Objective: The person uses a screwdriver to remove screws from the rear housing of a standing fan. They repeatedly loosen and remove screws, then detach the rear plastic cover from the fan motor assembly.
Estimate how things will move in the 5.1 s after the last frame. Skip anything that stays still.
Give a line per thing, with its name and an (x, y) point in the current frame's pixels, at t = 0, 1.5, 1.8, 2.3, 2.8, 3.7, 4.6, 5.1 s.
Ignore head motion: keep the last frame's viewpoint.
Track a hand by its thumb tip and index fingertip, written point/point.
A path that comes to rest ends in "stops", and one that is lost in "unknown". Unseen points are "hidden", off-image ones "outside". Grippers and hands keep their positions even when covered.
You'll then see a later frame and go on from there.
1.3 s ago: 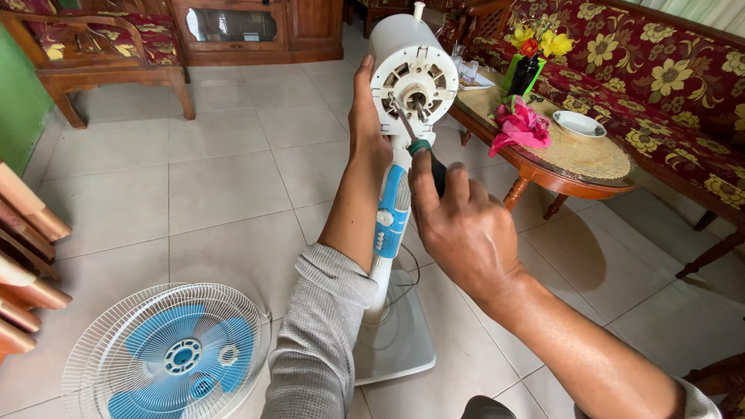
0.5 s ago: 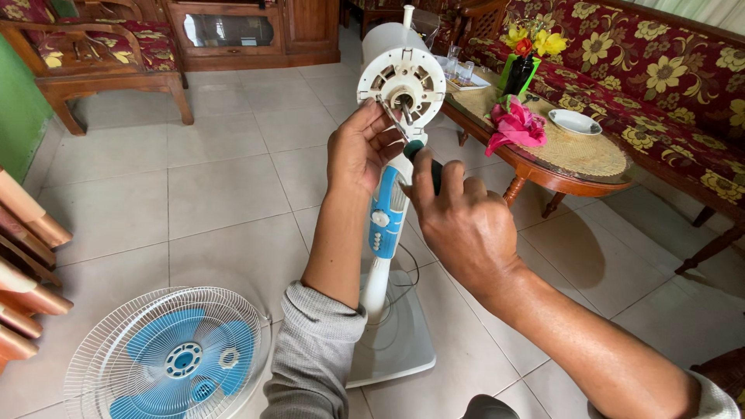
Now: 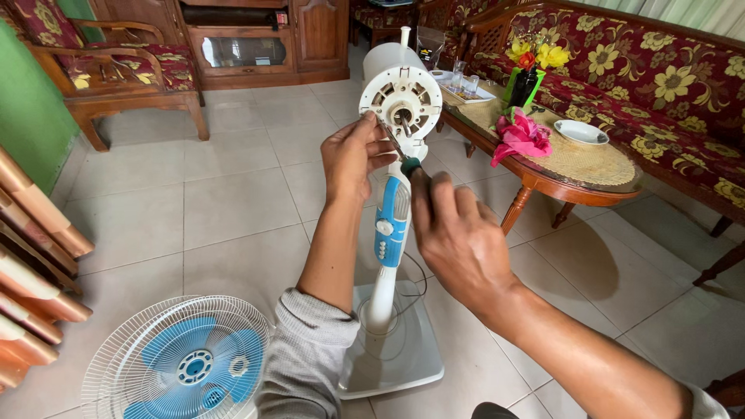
green-handled screwdriver: (411, 166) (457, 159) (452, 156) (449, 148) (451, 148) stops
left hand: (371, 116)/(380, 120) (439, 141)/(450, 141) (437, 138)/(447, 142) (429, 129)/(441, 128) (435, 133)/(446, 142) (438, 144)/(458, 138) (440, 147)/(460, 141) (430, 143)/(451, 143)
right hand: (437, 214)/(423, 167) (464, 194)/(480, 161) (461, 192)/(473, 163) (456, 189)/(477, 158) (463, 188)/(482, 150) (467, 184)/(492, 147) (465, 186)/(488, 155) (466, 194)/(494, 156)

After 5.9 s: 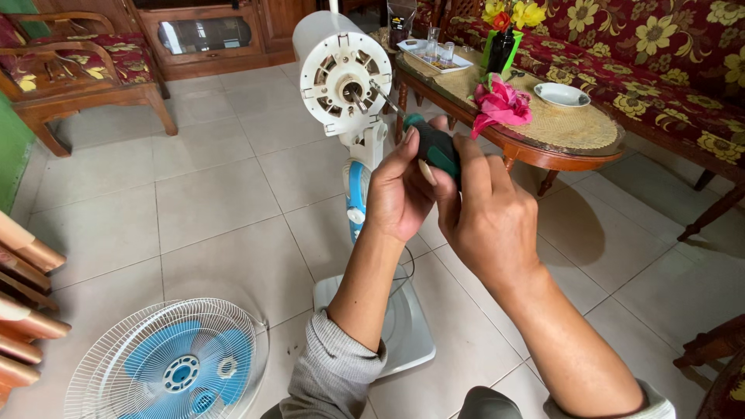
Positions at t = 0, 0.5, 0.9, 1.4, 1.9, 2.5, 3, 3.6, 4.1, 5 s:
green-handled screwdriver: (423, 133) (419, 131) (419, 134) (415, 133) (419, 130) (423, 133) (419, 130) (416, 130) (437, 148) (434, 137)
left hand: (403, 137)/(421, 127) (401, 130)/(436, 129) (402, 136)/(428, 126) (395, 129)/(417, 130) (416, 129)/(433, 131) (406, 130)/(429, 120) (360, 97)/(386, 81) (369, 93)/(393, 82) (371, 85)/(384, 77) (370, 102)/(386, 90)
right hand: (439, 177)/(461, 136) (436, 180)/(450, 137) (433, 175)/(447, 132) (425, 183)/(440, 139) (437, 180)/(430, 137) (430, 166)/(444, 126) (423, 168)/(452, 123) (440, 168)/(430, 141) (470, 180)/(457, 160) (439, 166)/(456, 141)

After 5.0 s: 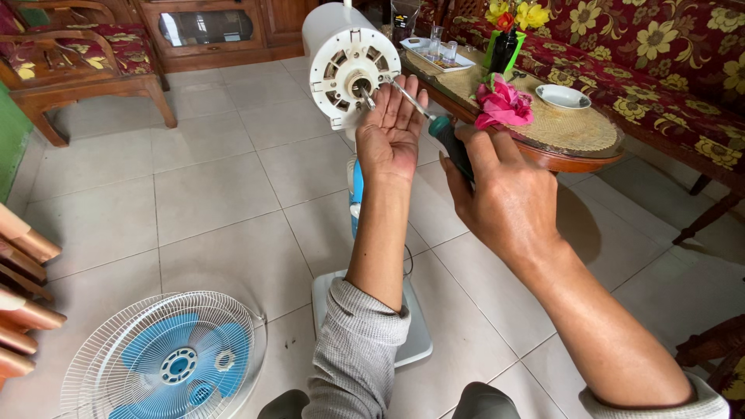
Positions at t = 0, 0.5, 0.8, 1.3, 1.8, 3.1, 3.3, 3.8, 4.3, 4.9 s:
green-handled screwdriver: (442, 128) (446, 91) (443, 82) (424, 89) (418, 85) (418, 171) (416, 202) (391, 263) (371, 287) (356, 307)
small metal screw: (385, 78) (384, 77) (383, 77) (382, 76) (381, 78) (385, 158) (380, 183) (343, 269) (284, 347) (288, 349)
left hand: (376, 94)/(392, 82) (375, 99)/(384, 87) (371, 111)/(373, 88) (380, 107)/(378, 83) (377, 105)/(384, 82) (376, 170)/(379, 154) (374, 196)/(375, 184) (348, 267)/(350, 261) (282, 363)/(277, 359) (281, 356)/(283, 352)
right hand: (447, 157)/(465, 132) (420, 118)/(423, 102) (413, 91)/(398, 77) (399, 103)/(385, 85) (393, 98)/(383, 85) (389, 171)/(381, 160) (388, 203)/(379, 191) (367, 274)/(357, 271) (356, 306)/(350, 304) (342, 322)/(341, 319)

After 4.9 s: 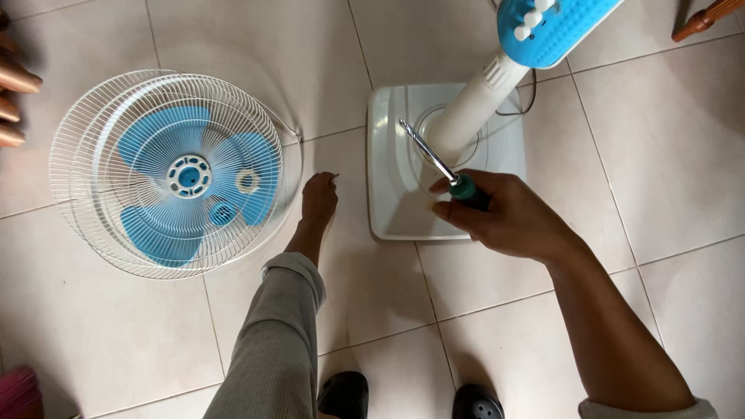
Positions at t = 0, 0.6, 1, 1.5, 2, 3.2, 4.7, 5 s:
green-handled screwdriver: (462, 187) (469, 218) (741, 143) hidden hidden hidden hidden hidden
small metal screw: (342, 218) (350, 240) (350, 240) (350, 240) (350, 240) hidden hidden hidden
left hand: (330, 182)/(333, 177) (326, 162)/(327, 159) (387, 73)/(396, 85) unknown
right hand: (435, 207)/(431, 195) (476, 261)/(466, 234) (729, 235)/outside unknown

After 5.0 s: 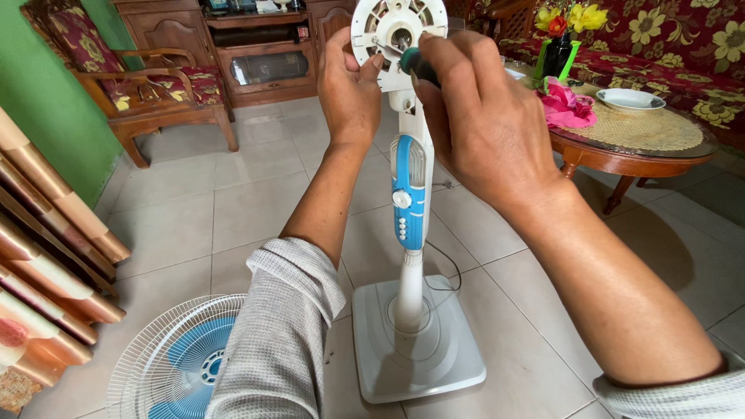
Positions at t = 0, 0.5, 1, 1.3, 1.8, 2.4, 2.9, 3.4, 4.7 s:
green-handled screwdriver: (412, 62) (397, 61) (405, 57) (402, 63) (409, 66) (423, 50) (422, 66) (417, 67) (405, 73)
left hand: (379, 61)/(356, 31) (379, 63)/(350, 34) (383, 57)/(368, 28) (384, 52)/(376, 24) stops
right hand: (425, 94)/(437, 39) (409, 95)/(417, 46) (422, 86)/(426, 31) (419, 96)/(418, 41) (418, 99)/(432, 44) (448, 86)/(444, 56) (441, 99)/(448, 74) (441, 97)/(443, 74) (434, 131)/(401, 99)

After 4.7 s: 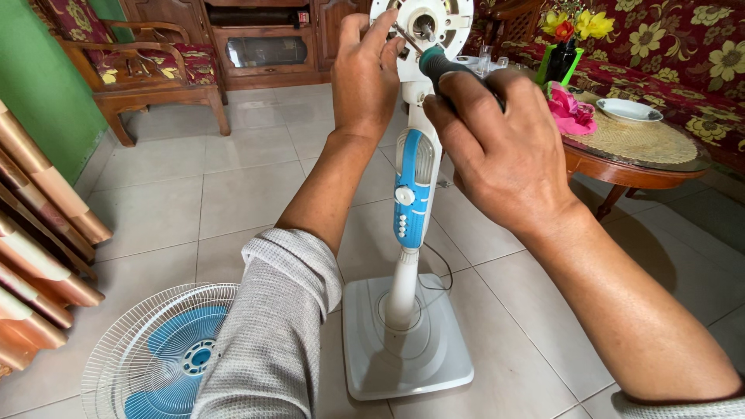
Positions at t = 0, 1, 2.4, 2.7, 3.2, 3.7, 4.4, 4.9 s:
green-handled screwdriver: (434, 62) (429, 52) (436, 59) (436, 72) (443, 81) (440, 75) (433, 61) (450, 45)
right hand: (459, 126)/(430, 90) (430, 103)/(452, 27) (439, 118)/(471, 51) (436, 131)/(447, 75) (438, 133)/(442, 84) (431, 122)/(475, 79) (429, 121)/(448, 77) (484, 87)/(485, 54)

